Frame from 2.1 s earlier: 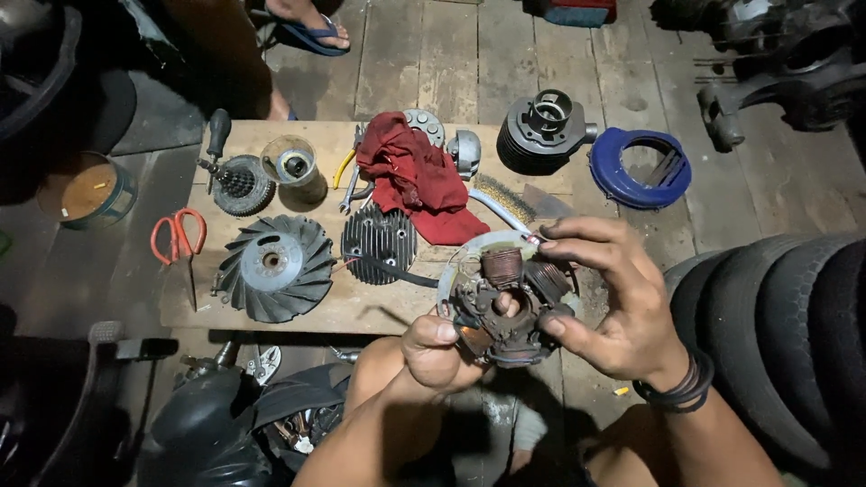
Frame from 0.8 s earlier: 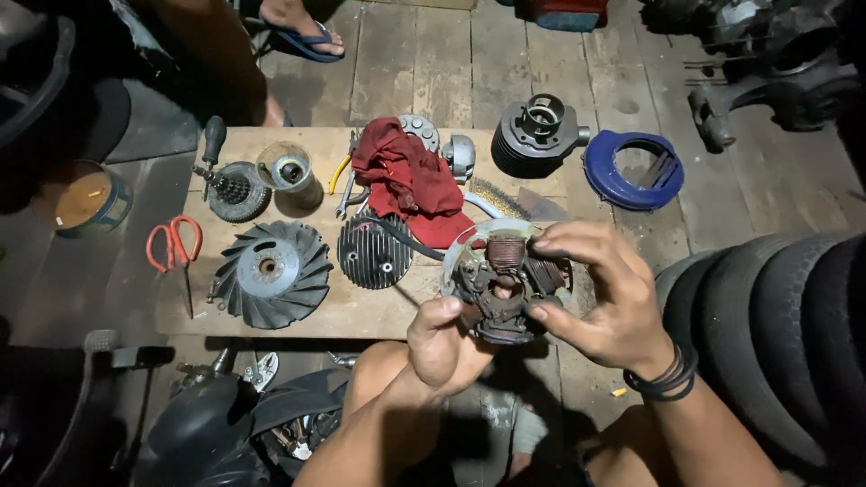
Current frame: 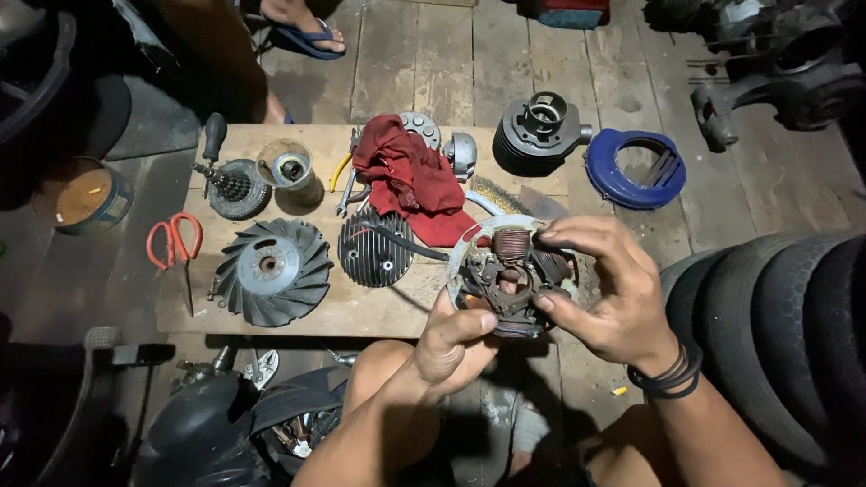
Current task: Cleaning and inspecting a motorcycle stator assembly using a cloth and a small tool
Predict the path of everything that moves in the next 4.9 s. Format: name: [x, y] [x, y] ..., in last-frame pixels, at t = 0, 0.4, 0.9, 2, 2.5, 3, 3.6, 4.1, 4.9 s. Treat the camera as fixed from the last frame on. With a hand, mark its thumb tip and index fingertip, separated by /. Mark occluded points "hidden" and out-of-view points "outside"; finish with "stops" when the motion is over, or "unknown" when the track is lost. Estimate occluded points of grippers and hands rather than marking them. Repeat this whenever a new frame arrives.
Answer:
round stator plate with copper coils and cable: [511, 276] [509, 275] [496, 273] [478, 274] [476, 277] [476, 277] [471, 273] stops
left hand: [491, 318]/[506, 276] [490, 311]/[502, 280] [459, 272]/[498, 253] [477, 301]/[476, 275] [489, 318]/[476, 298] [489, 317]/[474, 291] [482, 310]/[464, 288] [477, 308]/[462, 282] [481, 301]/[469, 284]
right hand: [538, 296]/[551, 242] [534, 294]/[545, 241] [527, 285]/[534, 236] [515, 316]/[527, 285] [508, 315]/[527, 283] [511, 318]/[518, 282] [506, 311]/[511, 277] [506, 308]/[510, 281] [505, 307]/[502, 285]

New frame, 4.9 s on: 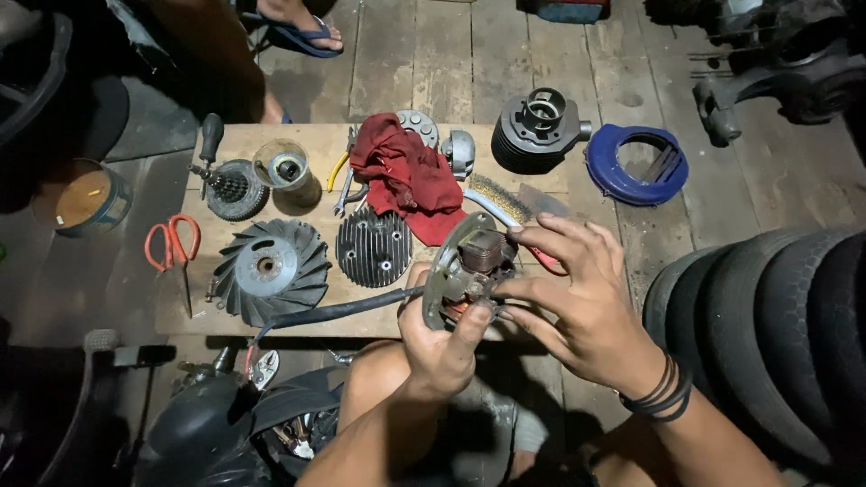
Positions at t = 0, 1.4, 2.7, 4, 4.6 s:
round stator plate with copper coils and cable: [471, 272] [473, 282] [468, 266] [439, 251] [447, 252]
left hand: [479, 306]/[467, 288] [474, 323]/[453, 280] [428, 234]/[457, 237] [401, 243]/[429, 236] [400, 230]/[433, 240]
right hand: [504, 311]/[501, 288] [529, 306]/[534, 291] [559, 233]/[564, 243] [468, 340]/[460, 300] [545, 261]/[548, 248]

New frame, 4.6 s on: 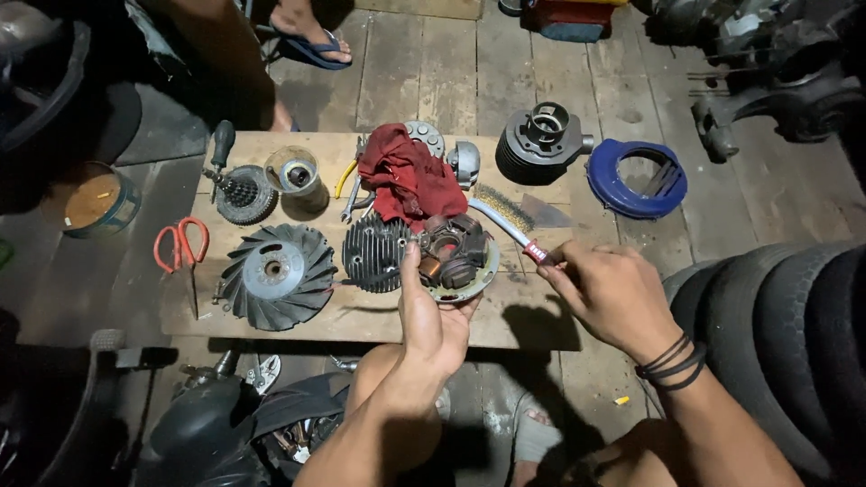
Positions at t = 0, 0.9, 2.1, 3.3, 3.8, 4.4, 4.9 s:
round stator plate with copper coils and cable: [455, 258] [480, 281] [480, 266] [559, 243] [562, 244] [597, 225] [538, 253]
left hand: [410, 236]/[441, 247] [486, 292]/[482, 282] [434, 234]/[467, 254] [601, 375]/[584, 321] unknown
right hand: [550, 270]/[553, 258] [560, 265]/[568, 257] [547, 259]/[548, 243] [589, 203]/[583, 201] [578, 214]/[586, 205] [615, 206]/[613, 188] [602, 243]/[589, 190]

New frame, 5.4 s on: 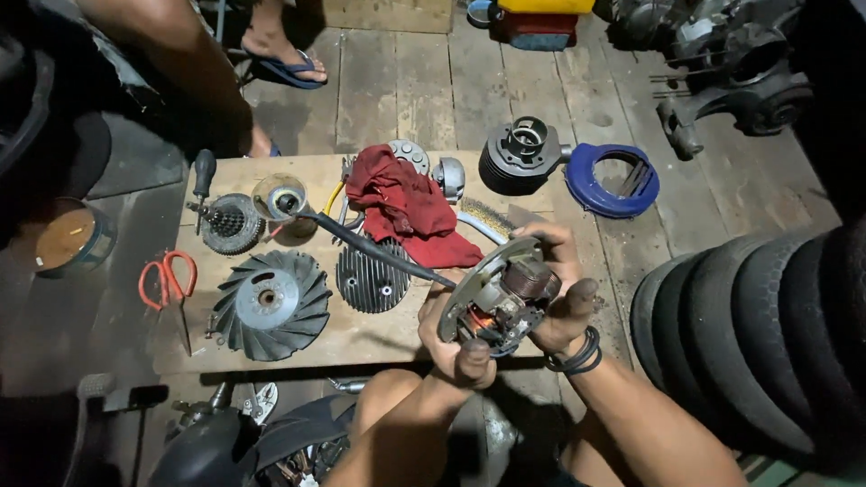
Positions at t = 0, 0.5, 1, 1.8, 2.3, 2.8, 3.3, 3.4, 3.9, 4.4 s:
round stator plate with copper coils and cable: [498, 295] [484, 278] [465, 260] [486, 265] [495, 265] [497, 272] [499, 271] [503, 271] [507, 273] [509, 277]
left hand: [482, 355]/[477, 311] [462, 311]/[469, 286] [409, 245]/[436, 241] [464, 254]/[480, 282] [478, 241]/[498, 273] [473, 237]/[493, 265] [483, 249]/[493, 276] [492, 252]/[500, 280] [496, 250]/[507, 279] [501, 245]/[514, 278]
right hand: [601, 281]/[526, 234] [574, 260]/[506, 222] [534, 230]/[493, 216] [513, 287]/[511, 278] [520, 276]/[529, 273] [517, 273]/[519, 273] [526, 286]/[518, 284] [528, 291]/[520, 288] [530, 294]/[532, 291] [536, 290]/[535, 289]

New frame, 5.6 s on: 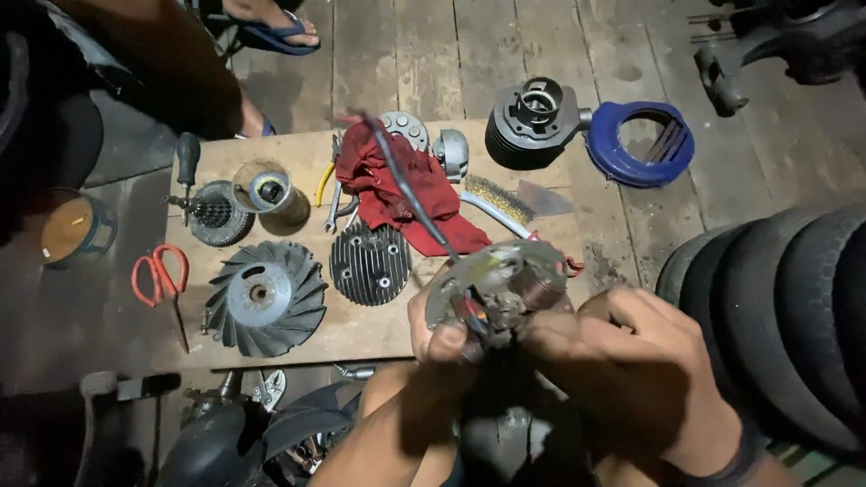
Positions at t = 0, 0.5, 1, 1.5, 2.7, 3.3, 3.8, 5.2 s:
round stator plate with copper coils and cable: [495, 296] [475, 293] [482, 293] [488, 293] [469, 280] [475, 287] [473, 282] [476, 277]
left hand: [459, 325]/[493, 274] [441, 331]/[458, 270] [447, 326]/[469, 272] [464, 337]/[482, 289] [422, 295]/[460, 251] [434, 310]/[457, 257] [427, 295]/[454, 251] [403, 259]/[446, 218]
right hand: [548, 338]/[529, 339] [506, 336]/[517, 326] [508, 348]/[507, 332] [515, 346]/[516, 324] [505, 336]/[506, 317] [506, 343]/[501, 331] [514, 334]/[506, 316] [548, 266]/[540, 249]

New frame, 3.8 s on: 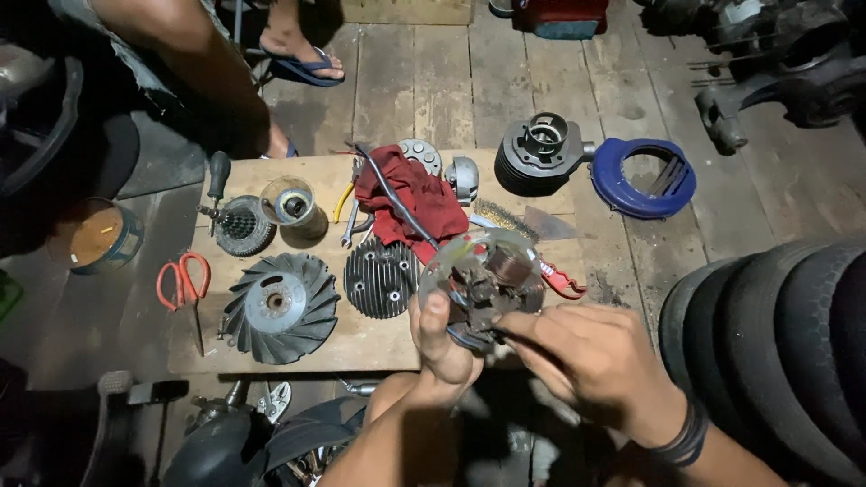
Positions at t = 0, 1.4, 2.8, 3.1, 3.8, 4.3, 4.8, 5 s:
round stator plate with copper coils and cable: [480, 287] [484, 285] [487, 294] [488, 292] [474, 271] [469, 272] [378, 261] [370, 264]
wire brush with red and white handle: [511, 227] [511, 227] [511, 227] [511, 227] [511, 227] [511, 227] [511, 227] [516, 271]
left hand: [438, 297]/[464, 259] [418, 265]/[457, 231] [428, 281]/[465, 244] [431, 282]/[466, 245] [423, 249]/[448, 242] [416, 246]/[444, 246] [331, 258]/[358, 236] [322, 263]/[349, 241]
right hand: [517, 336]/[511, 319] [550, 275]/[543, 259] [557, 273]/[544, 255] [552, 269]/[540, 249] [528, 309]/[521, 254] [533, 305]/[522, 286] [557, 222]/[557, 210] [541, 251]/[547, 240]

